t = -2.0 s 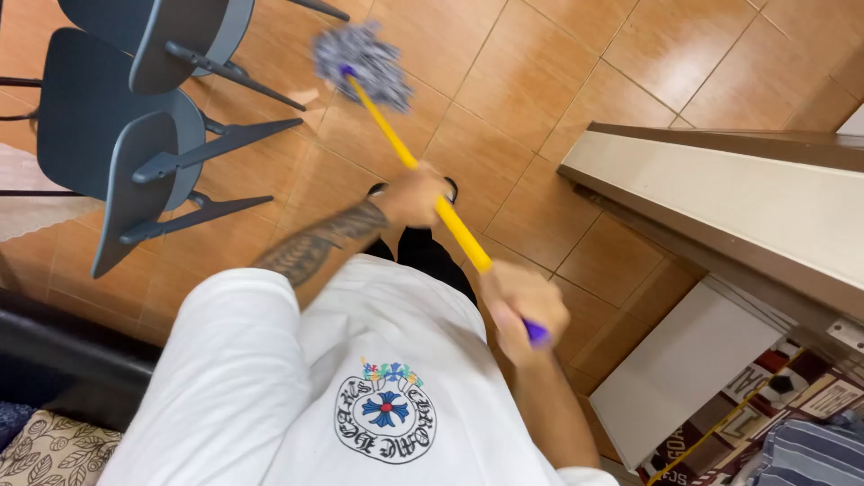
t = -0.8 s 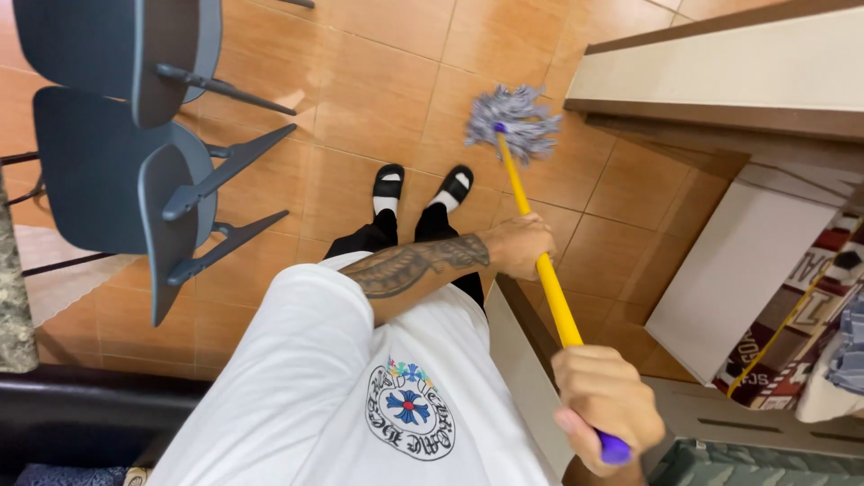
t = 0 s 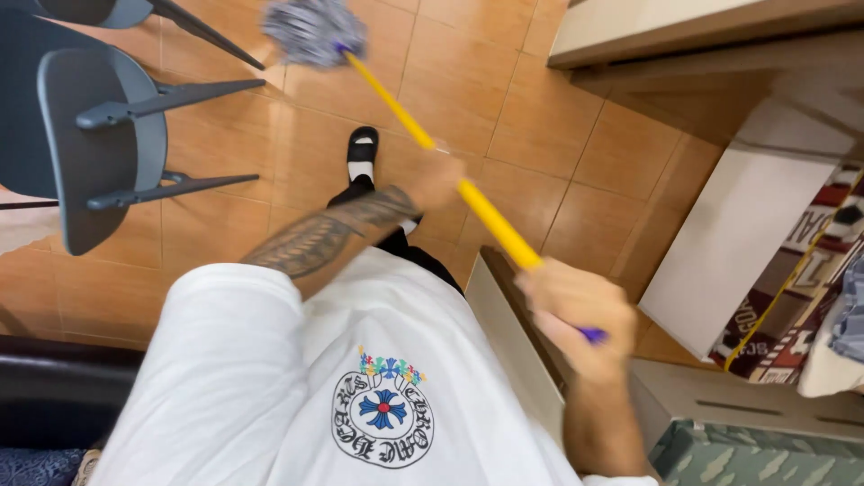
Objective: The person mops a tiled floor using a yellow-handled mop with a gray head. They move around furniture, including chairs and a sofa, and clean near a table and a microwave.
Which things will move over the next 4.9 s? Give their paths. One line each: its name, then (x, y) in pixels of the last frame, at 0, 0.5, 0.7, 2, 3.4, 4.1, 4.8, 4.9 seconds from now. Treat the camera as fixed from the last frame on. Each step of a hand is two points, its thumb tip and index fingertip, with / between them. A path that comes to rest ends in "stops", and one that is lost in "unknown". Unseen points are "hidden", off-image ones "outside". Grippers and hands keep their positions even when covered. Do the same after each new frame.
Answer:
yellow-handled mop with gray head: (427, 143) (524, 240) (449, 227) (299, 221) (589, 70) outside (330, 5) (313, 18)
left hand: (466, 181)/(454, 182) (545, 283)/(533, 282) (477, 276)/(483, 273) (355, 230)/(361, 232) (599, 158)/(597, 148) (592, 109)/(592, 103) (362, 87)/(352, 67) (341, 100)/(325, 57)
right hand: (544, 324)/(560, 329) (534, 438)/(578, 438) (551, 436)/(572, 434) (326, 470)/(344, 461) (654, 230)/(681, 239) (754, 100)/(762, 104) (457, 131)/(464, 139) (430, 140)/(443, 154)

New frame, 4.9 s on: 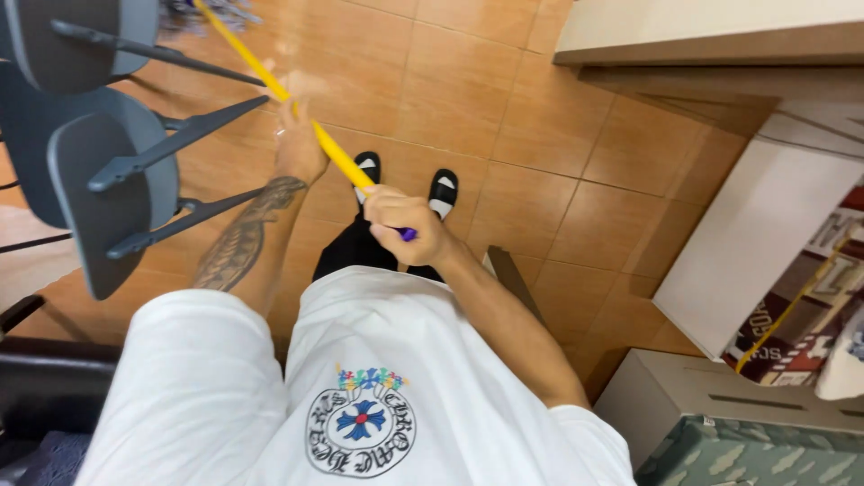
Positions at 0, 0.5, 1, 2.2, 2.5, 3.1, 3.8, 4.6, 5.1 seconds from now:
yellow-handled mop with gray head: (278, 92) (573, 277) (473, 335) (390, 314) (400, 305) (327, 269) (468, 375) (377, 361) (370, 384)
left hand: (324, 141)/(305, 101) (597, 308)/(578, 304) (508, 350)/(494, 344) (417, 342)/(415, 336) (424, 330)/(421, 323) (351, 269)/(340, 240) (501, 387)/(491, 379) (416, 373)/(406, 365) (421, 379)/(410, 383)
right hand: (381, 227)/(395, 238) outside outside outside outside (368, 386)/(365, 384) outside outside outside

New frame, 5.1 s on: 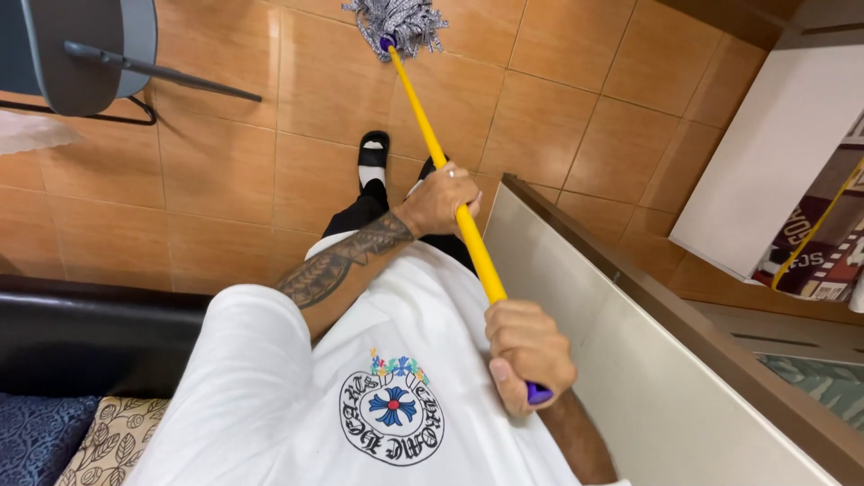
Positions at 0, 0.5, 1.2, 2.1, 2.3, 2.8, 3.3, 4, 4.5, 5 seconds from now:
yellow-handled mop with gray head: (435, 151) (453, 172) (445, 136) (378, 208) (376, 215) (376, 181) (378, 202) (299, 198) (434, 214) (497, 220)
left hand: (479, 202)/(465, 208) (484, 213)/(475, 215) (457, 189)/(458, 159) (424, 262)/(422, 257) (418, 272)/(415, 266) (421, 239)/(415, 232) (421, 238)/(413, 237) (350, 211)/(340, 207) (475, 239)/(459, 236) (531, 266)/(524, 259)
right hand: (493, 356)/(512, 368) (520, 384)/(530, 395) (480, 290)/(480, 298) (404, 407)/(405, 412) (387, 409)/(389, 410) (377, 367)/(380, 374) (389, 393)/(397, 399) (373, 337)/(384, 338) (533, 434)/(549, 419) (510, 437)/(535, 435)

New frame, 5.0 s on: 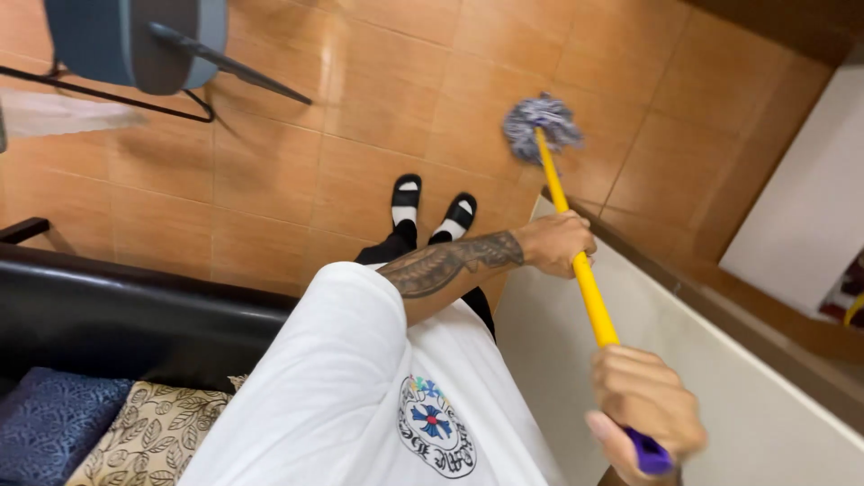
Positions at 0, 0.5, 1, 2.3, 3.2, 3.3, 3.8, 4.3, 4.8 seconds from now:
yellow-handled mop with gray head: (559, 200) (290, 87) (549, 187) (541, 316) (465, 187) (458, 205) (473, 319) (306, 314) (260, 258)
left hand: (585, 262)/(576, 255) (347, 132)/(338, 99) (590, 258)/(583, 260) (558, 353)/(555, 344) (481, 229)/(472, 220) (489, 235)/(483, 224) (530, 350)/(529, 348) (387, 337)/(387, 333) (335, 278)/(324, 264)
right hand: (585, 417)/(613, 417) (404, 195)/(408, 203) (612, 382)/(643, 391) outside (480, 340)/(477, 350) (495, 369)/(489, 383) outside outside (311, 401)/(321, 411)

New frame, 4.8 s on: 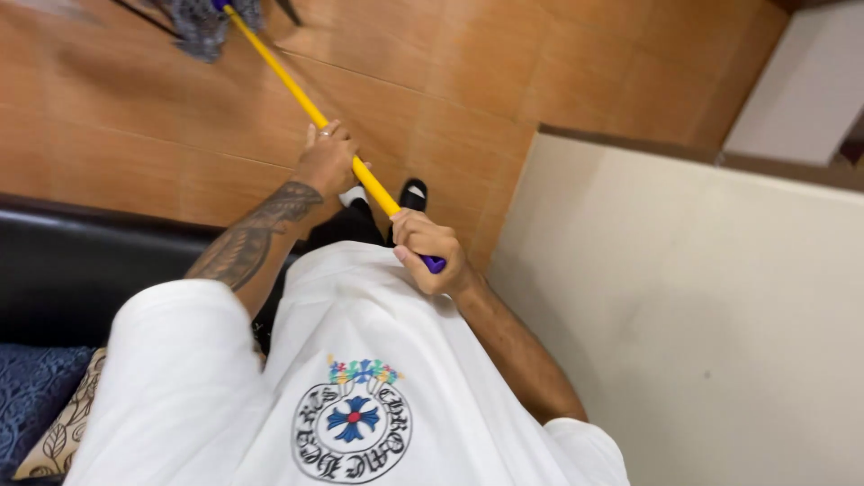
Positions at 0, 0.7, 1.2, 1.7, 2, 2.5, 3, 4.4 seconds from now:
yellow-handled mop with gray head: (309, 109) (554, 207) (499, 145) (486, 220) (270, 179) outside outside (350, 263)
left hand: (371, 169)/(358, 154) (569, 261)/(561, 256) (520, 212)/(520, 198) (541, 259)/(537, 256) (386, 196)/(374, 197) (96, 239)/(22, 226) (62, 212)/outside (418, 234)/(423, 231)
right hand: (400, 246)/(411, 258) (624, 359)/(645, 375) (619, 292)/(628, 309) (546, 359)/(570, 360) (372, 303)/(404, 299) outside (1, 291)/(10, 290) (270, 388)/(298, 378)

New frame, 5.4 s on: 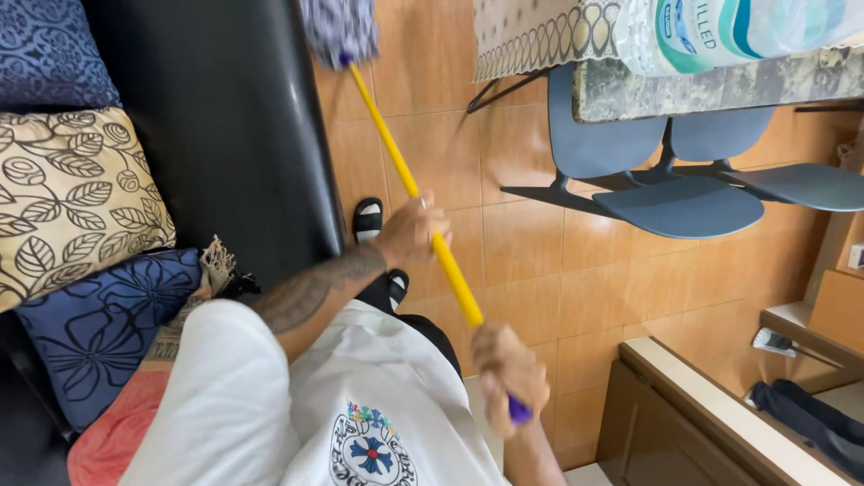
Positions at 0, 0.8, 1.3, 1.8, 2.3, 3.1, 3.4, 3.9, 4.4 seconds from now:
yellow-handled mop with gray head: (409, 184) (411, 227) (417, 137) (453, 123) (498, 354) (460, 44) (476, 211) outside (530, 444)
left hand: (445, 239)/(435, 237) (440, 280)/(428, 281) (425, 194)/(417, 192) (438, 181)/(445, 166) (490, 360)/(475, 352) (429, 198)/(428, 135) (452, 256)/(468, 204) outside (509, 472)/(507, 471)
right hand: (483, 375)/(482, 379) (516, 412)/(520, 423) (428, 325)/(438, 335) (467, 295)/(473, 300) (491, 411)/(520, 431) (435, 167)/(436, 164) (476, 351)/(478, 350) outside outside

